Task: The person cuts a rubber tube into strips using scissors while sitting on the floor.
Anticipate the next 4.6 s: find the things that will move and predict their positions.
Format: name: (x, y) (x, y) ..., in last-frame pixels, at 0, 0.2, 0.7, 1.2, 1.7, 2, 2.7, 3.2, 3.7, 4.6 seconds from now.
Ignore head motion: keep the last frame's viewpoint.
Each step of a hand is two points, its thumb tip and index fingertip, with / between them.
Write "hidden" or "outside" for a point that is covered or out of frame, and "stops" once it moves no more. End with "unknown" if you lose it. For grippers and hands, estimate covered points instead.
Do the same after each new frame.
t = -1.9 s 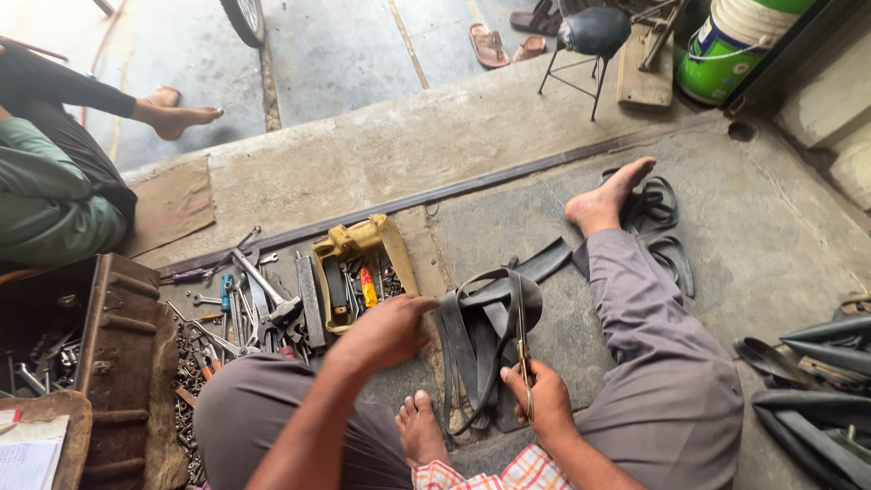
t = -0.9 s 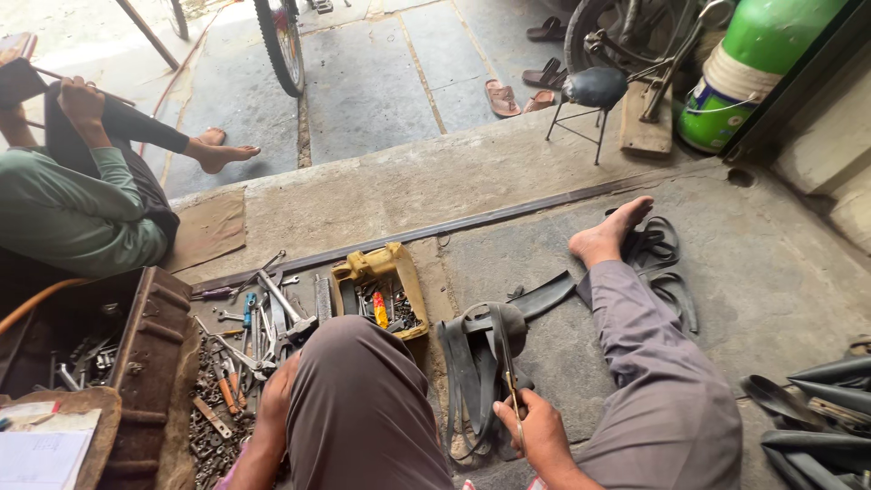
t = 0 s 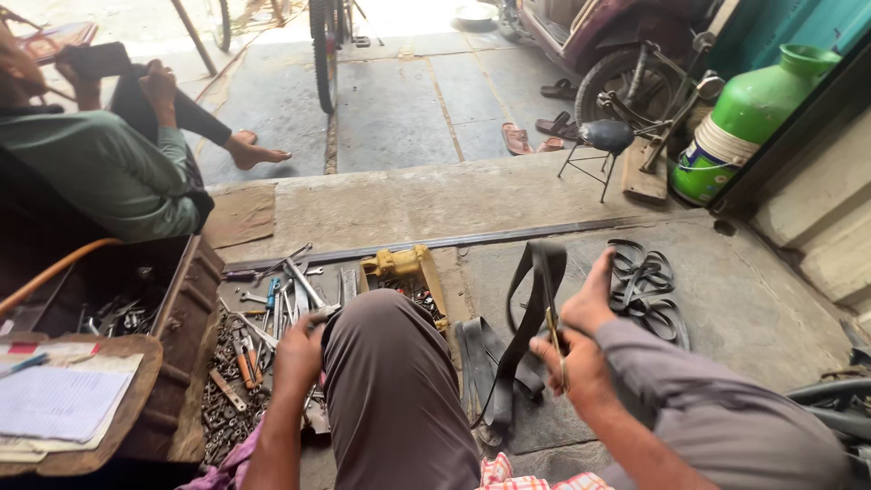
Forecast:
brass-handled scissors: (553, 324) (543, 300) (552, 239) (511, 315) (518, 340) (511, 378) (495, 381) (499, 379) (503, 375) (505, 384)
dark grey rubber tube: (533, 306) (519, 291) (520, 221) (492, 305) (505, 306) (497, 331) (484, 325) (485, 315) (485, 313) (486, 323)
left hand: (321, 328)/(323, 325) (312, 301)/(310, 300) (288, 317)/(301, 324) (234, 387)/(220, 388) (513, 343)/(508, 333) (496, 338)/(493, 341) (466, 317)/(479, 322) (479, 317)/(483, 301) (476, 315)/(478, 293) (479, 318)/(476, 288)
right hand: (534, 344)/(542, 350) (525, 319)/(533, 329) (529, 254)/(539, 265) (497, 331)/(507, 339) (507, 370)/(518, 381) (504, 407)/(514, 406) (495, 407)/(502, 400) (495, 405)/(499, 386) (497, 400)/(502, 389) (493, 411)/(504, 405)

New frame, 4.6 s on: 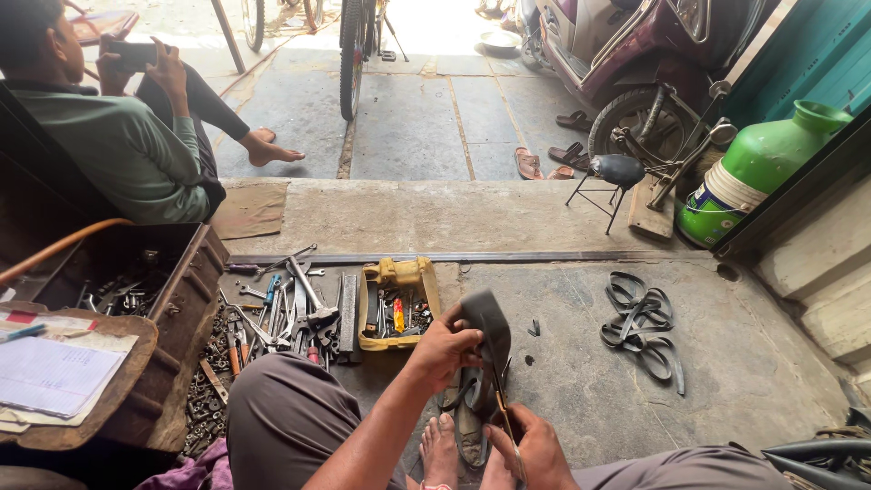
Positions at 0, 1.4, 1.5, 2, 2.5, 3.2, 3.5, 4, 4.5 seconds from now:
left hand: (481, 335)/(481, 304) (490, 341)/(494, 336) (488, 341)/(491, 337) stops

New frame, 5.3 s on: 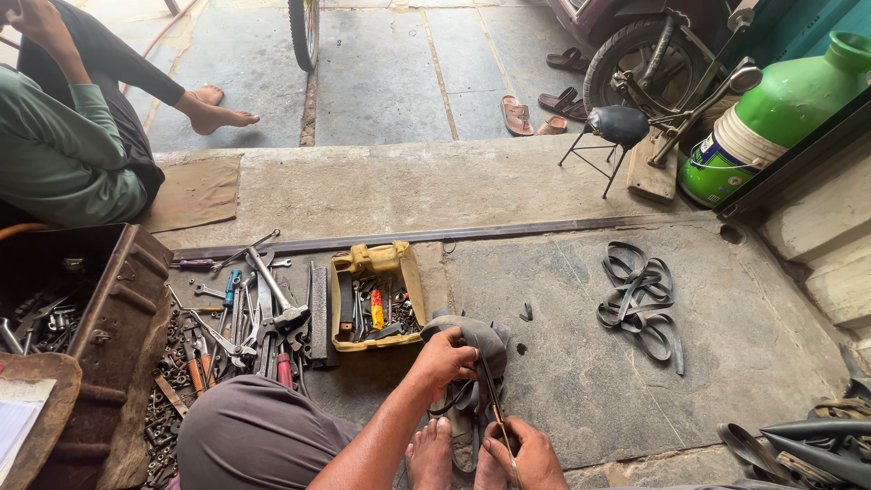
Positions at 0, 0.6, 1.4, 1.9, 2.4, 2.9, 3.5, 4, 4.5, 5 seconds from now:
dark grey rubber tube: (485, 348) (490, 342) (469, 358) (469, 358) (468, 360) (468, 359) (463, 360) (474, 356) (479, 353) (481, 352)
left hand: (477, 351)/(479, 345) (492, 364)/(486, 347) (462, 442)/(437, 415) (457, 451)/(440, 418) (445, 429)/(436, 418) (439, 422)/(432, 420) (545, 428)/(542, 422) (454, 345)/(465, 356) (468, 346)/(471, 332) (473, 349)/(473, 340)

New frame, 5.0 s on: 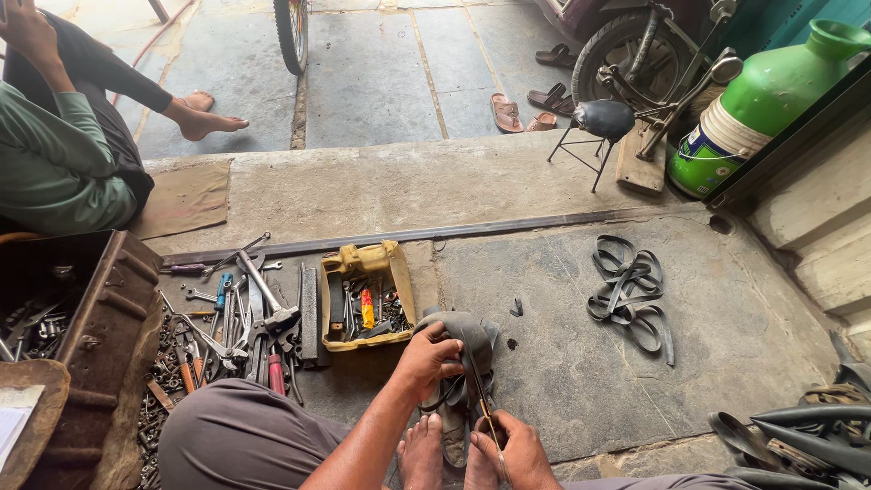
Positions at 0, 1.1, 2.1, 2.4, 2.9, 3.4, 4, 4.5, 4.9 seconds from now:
left hand: (462, 342)/(462, 334) (461, 347)/(462, 336) (464, 342)/(468, 331) (465, 341)/(467, 336) (470, 354)/(476, 336) (467, 343)/(472, 330) (470, 349)/(475, 335) (474, 356)/(478, 340) (475, 357)/(481, 338)

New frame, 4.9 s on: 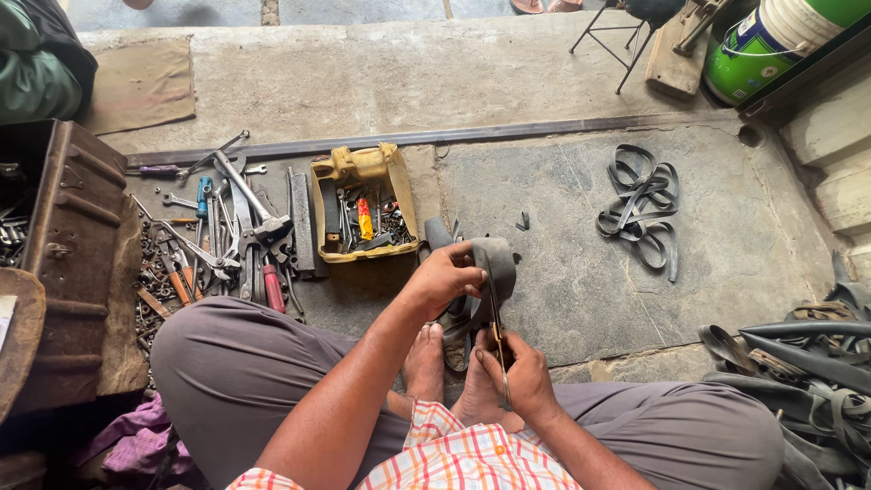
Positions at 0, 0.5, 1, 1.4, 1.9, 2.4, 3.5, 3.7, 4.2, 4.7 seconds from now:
left hand: (483, 275)/(490, 254) (476, 260)/(481, 243) (475, 260)/(480, 247) (483, 273)/(490, 250) (485, 277)/(494, 252) (481, 274)/(487, 249) (472, 262)/(479, 246) (483, 281)/(492, 250) (474, 259)/(476, 243) (477, 265)/(484, 253)

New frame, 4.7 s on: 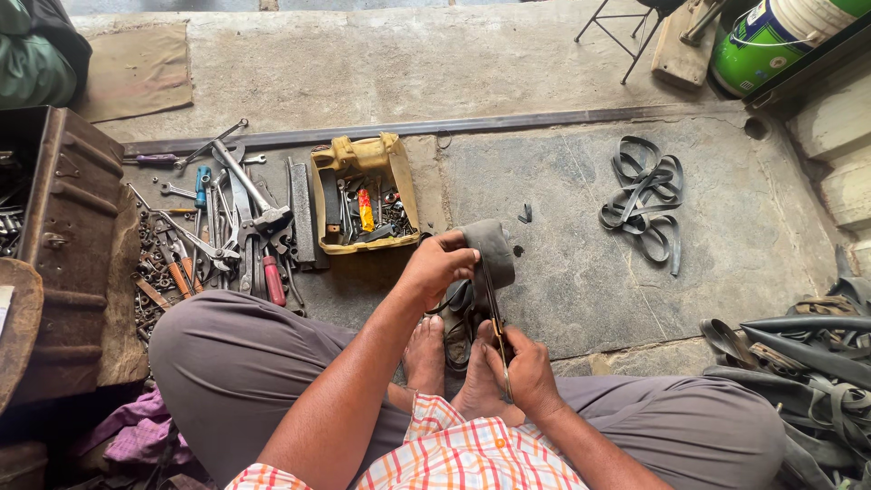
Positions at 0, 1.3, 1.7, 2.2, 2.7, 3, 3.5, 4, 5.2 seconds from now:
left hand: (478, 258)/(486, 246) (482, 268)/(487, 253) (481, 268)/(485, 245) (480, 262)/(487, 250) (476, 257)/(472, 251) (486, 275)/(484, 262) (480, 254)/(480, 261) (479, 255)/(477, 241) (486, 274)/(492, 239)

